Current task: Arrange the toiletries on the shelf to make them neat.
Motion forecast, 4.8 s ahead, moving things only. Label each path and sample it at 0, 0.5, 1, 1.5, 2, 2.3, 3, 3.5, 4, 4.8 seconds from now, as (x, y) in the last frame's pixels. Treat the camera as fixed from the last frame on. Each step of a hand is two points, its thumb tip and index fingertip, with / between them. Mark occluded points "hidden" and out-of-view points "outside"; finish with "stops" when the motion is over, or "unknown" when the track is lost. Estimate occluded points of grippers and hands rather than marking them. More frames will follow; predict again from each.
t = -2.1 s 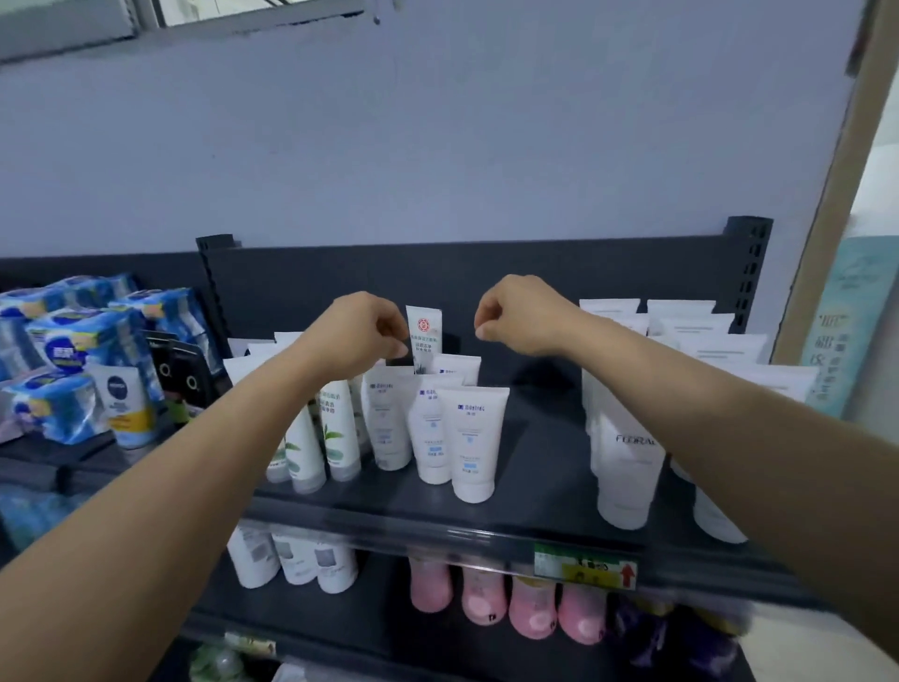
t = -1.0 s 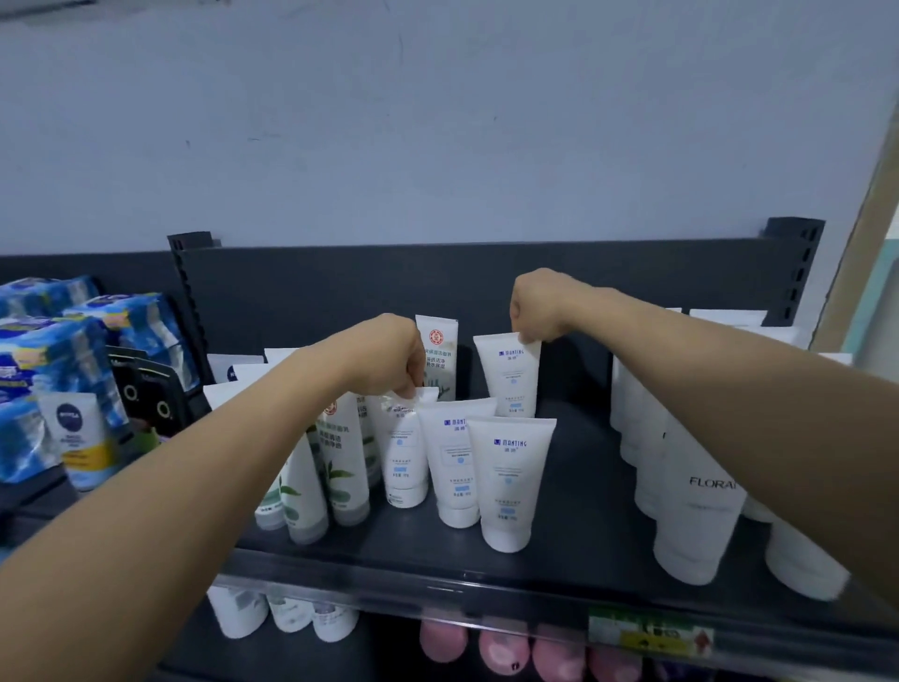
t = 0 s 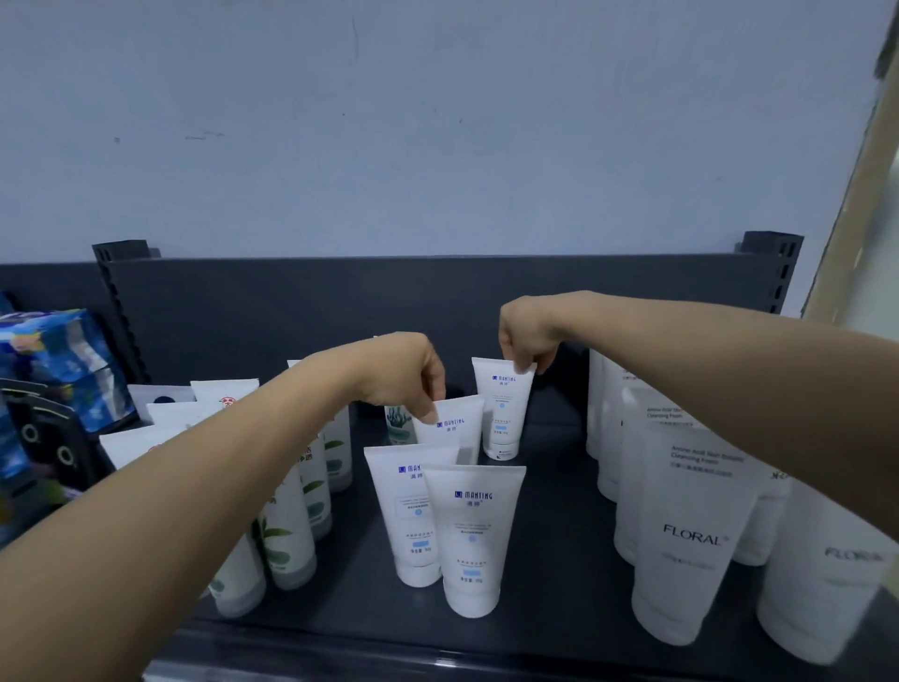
white Manting tube with blue logo: (473, 537) (473, 537) (473, 537) (473, 537) (474, 536) (527, 544) (517, 557) stops
white Manting tube with blue logo: (407, 513) (407, 513) (407, 513) (407, 513) (413, 509) (468, 500) stops
white Manting tube with blue logo: (452, 430) (473, 437) (496, 432) (483, 421) stops
white Manting tube with blue logo: (503, 408) (496, 381) stops
white Dabao tube with aloe print: (398, 419) (398, 419) (398, 419) (398, 419) (398, 419) (398, 419) (398, 419) (398, 419) (398, 419) (374, 402)
left hand: (439, 417)/(443, 408) (456, 403)/(463, 399) (482, 399)/(488, 392) (461, 377)/(461, 376) (401, 454)/(399, 449) (460, 440)/(460, 436) (445, 433)/(453, 423) (391, 395)/(401, 391) (166, 438)/(181, 423) (270, 343)/(276, 336)
right hand: (520, 369)/(518, 367) (522, 334)/(514, 341) (549, 330)/(544, 339) (513, 359)/(525, 366) (481, 486)/(478, 474) (537, 485)/(538, 482) (524, 496)/(521, 476) (487, 455)/(512, 467) (334, 428)/(329, 438) (384, 330)/(389, 332)

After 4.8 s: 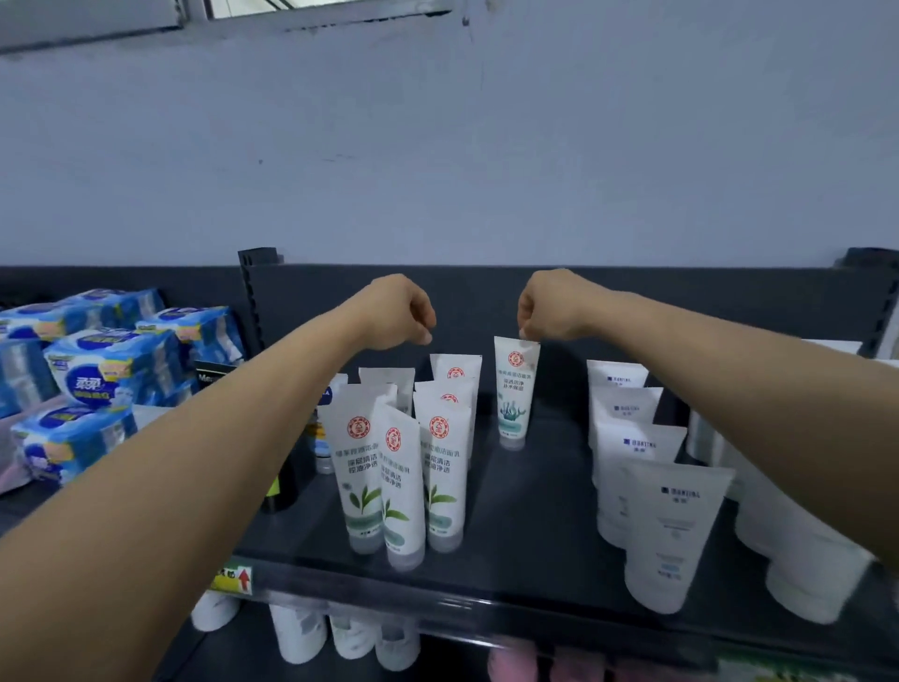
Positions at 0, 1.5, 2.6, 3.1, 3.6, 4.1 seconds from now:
white Dabao tube with aloe print: (514, 392) (511, 390) (501, 347) stops
white Dabao green tea tube: (459, 375) (449, 365) (439, 351) stops
white Dabao green tea tube: (449, 395) (449, 395) (449, 395) (469, 406) (508, 403) (510, 407)
white Dabao green tea tube: (389, 381) (389, 381) (389, 381) (395, 387) (431, 381) (436, 379)
left hand: (430, 337)/(433, 332) (435, 338)/(437, 340) (400, 343)/(397, 346) (377, 370)/(382, 374) (424, 354)/(428, 356) (428, 352)/(432, 355)
right hand: (525, 329)/(524, 332) (522, 334)/(514, 344) (428, 360)/(445, 367) (490, 343)/(493, 350) (529, 331)/(532, 336) (529, 344)/(527, 355)

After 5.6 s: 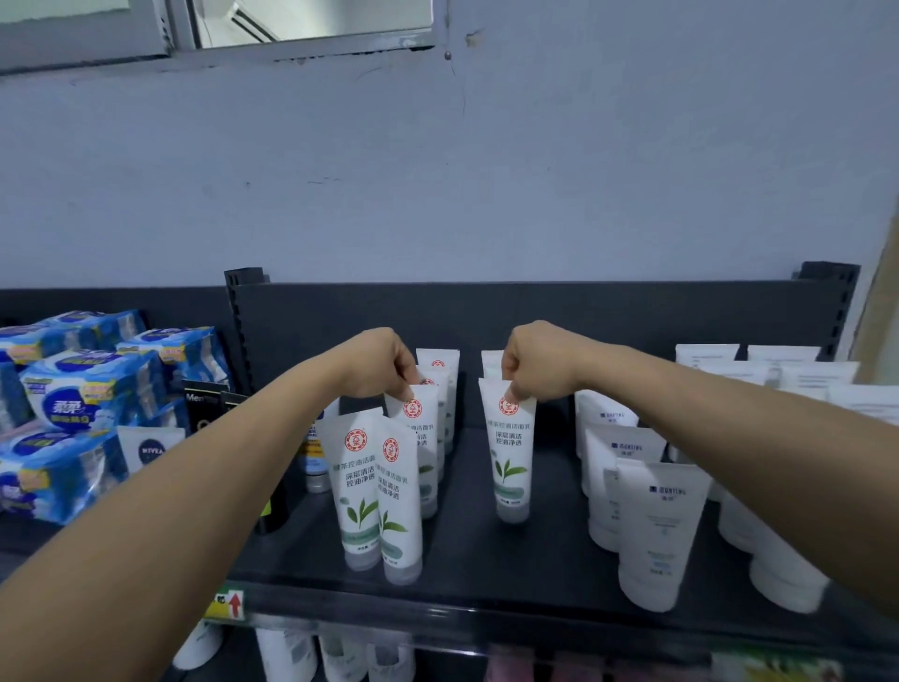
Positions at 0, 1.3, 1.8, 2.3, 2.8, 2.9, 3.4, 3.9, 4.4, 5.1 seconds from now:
white Dabao green tea tube: (510, 450) (494, 391) (494, 391) (494, 391) (494, 391) (494, 391) (494, 391) (494, 391) (494, 391) hidden
white Dabao green tea tube: (419, 443) (434, 410) stops
white Dabao green tea tube: (355, 489) (355, 489) (356, 489) (407, 488) (418, 489) (417, 489) (416, 493) (409, 487) stops
white Dabao green tea tube: (398, 501) (398, 501) (409, 496) (506, 484) (512, 491) (509, 492) (509, 494) (510, 465) stops
left hand: (411, 395)/(419, 389) (403, 362)/(400, 367) (362, 440)/(351, 434) (408, 432)/(408, 428) (420, 432)/(419, 429) (418, 433)/(419, 429) (417, 437)/(419, 433) (415, 390)/(411, 371) (334, 456)/(333, 441) (86, 470)/(97, 457)
right hand: (505, 394)/(520, 387) (438, 383)/(448, 385) (399, 441)/(431, 447) (495, 419)/(526, 421) (506, 430)/(524, 438) (504, 431)/(522, 439) (502, 426)/(520, 429) (544, 371)/(544, 384) (481, 418)/(478, 429) (240, 421)/(257, 398)

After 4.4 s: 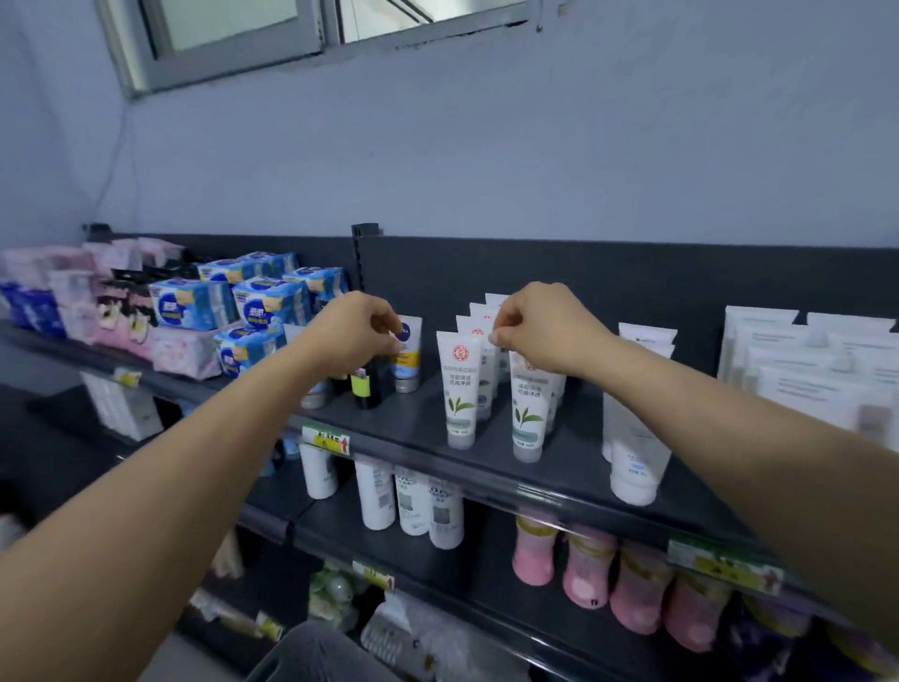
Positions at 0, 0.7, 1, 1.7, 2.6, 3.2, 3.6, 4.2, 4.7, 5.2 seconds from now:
white and yellow Nivea tube: (315, 389) (315, 389) (313, 367) (302, 367) (317, 363) (317, 362) (333, 357) (331, 356) (325, 360) (314, 360)
white and yellow Nivea tube: (406, 353) (406, 353) (406, 353) (406, 353) (406, 353) (406, 353) (397, 345) (383, 332) (368, 314) (340, 330)
black and green Men tube with purple band: (364, 380) (364, 380) (355, 356) (358, 357) (364, 362) stops
black and green Men tube with red band: (329, 329) (329, 329) (329, 329) (329, 329) (329, 329) (326, 339) (355, 345) (348, 343) stops
left hand: (400, 342)/(401, 334) (270, 340)/(275, 335) (280, 328)/(286, 323) (281, 334)/(280, 332) (299, 328)/(302, 328) (305, 326)/(306, 325) (323, 323)/(322, 323) (323, 327)/(318, 328) (316, 331)/(312, 332) (305, 332)/(304, 333)
right hand: (495, 328)/(495, 338) (351, 323)/(363, 311) (355, 320)/(380, 300) (366, 335)/(375, 344) (369, 288)/(380, 293) (345, 308)/(353, 306) (391, 316)/(391, 313) (400, 311)/(398, 316) (395, 293)/(385, 293) (351, 313)/(358, 314)

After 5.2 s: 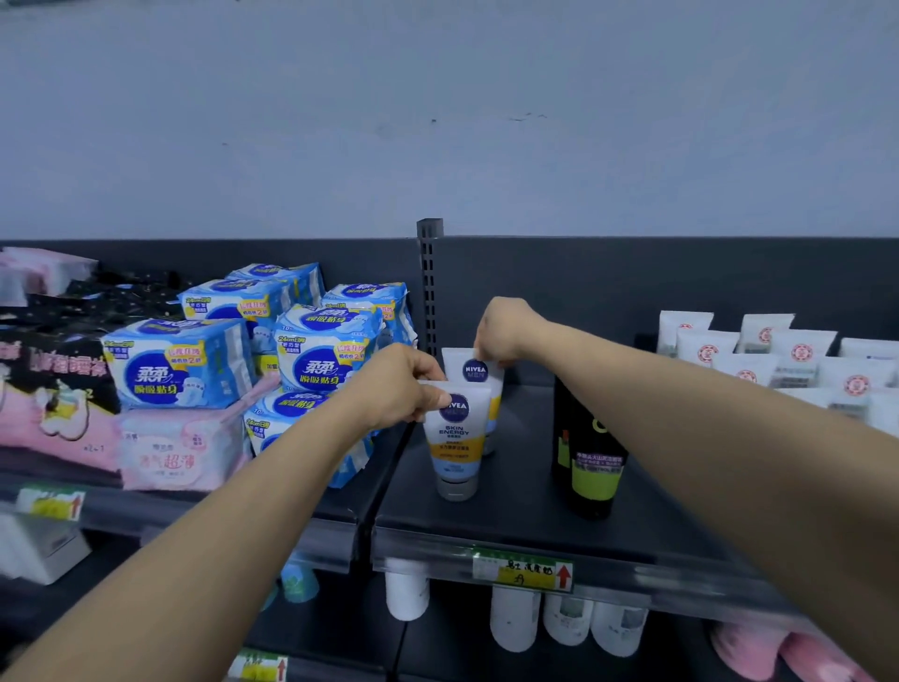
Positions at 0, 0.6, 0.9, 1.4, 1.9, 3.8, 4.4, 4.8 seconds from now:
white and yellow Nivea tube: (455, 439) (461, 447) (461, 447) (461, 447) (461, 447) (466, 443) (469, 454) (469, 454)
white and yellow Nivea tube: (479, 384) (507, 420) (507, 420) (507, 420) (507, 420) (467, 374) (484, 383) (484, 383)
black and green Men tube with purple band: (597, 457) (597, 457) (605, 443) (601, 439) (604, 436) (594, 449) (594, 449) (601, 445)
black and green Men tube with red band: (562, 429) (562, 429) (571, 415) (588, 353) (598, 348) (579, 407) stops
left hand: (445, 399)/(442, 400) (497, 338)/(495, 336) (589, 374)/(588, 351) (576, 381)/(579, 381) (577, 380)/(579, 382) (445, 384)/(451, 390) (497, 349)/(501, 344) (561, 367)/(566, 367)
right hand: (485, 356)/(483, 355) (566, 331)/(590, 336) (605, 357)/(597, 341) (600, 331)/(596, 332) (608, 323)/(603, 304) (496, 350)/(490, 343) (585, 334)/(596, 334) (616, 377)/(610, 371)

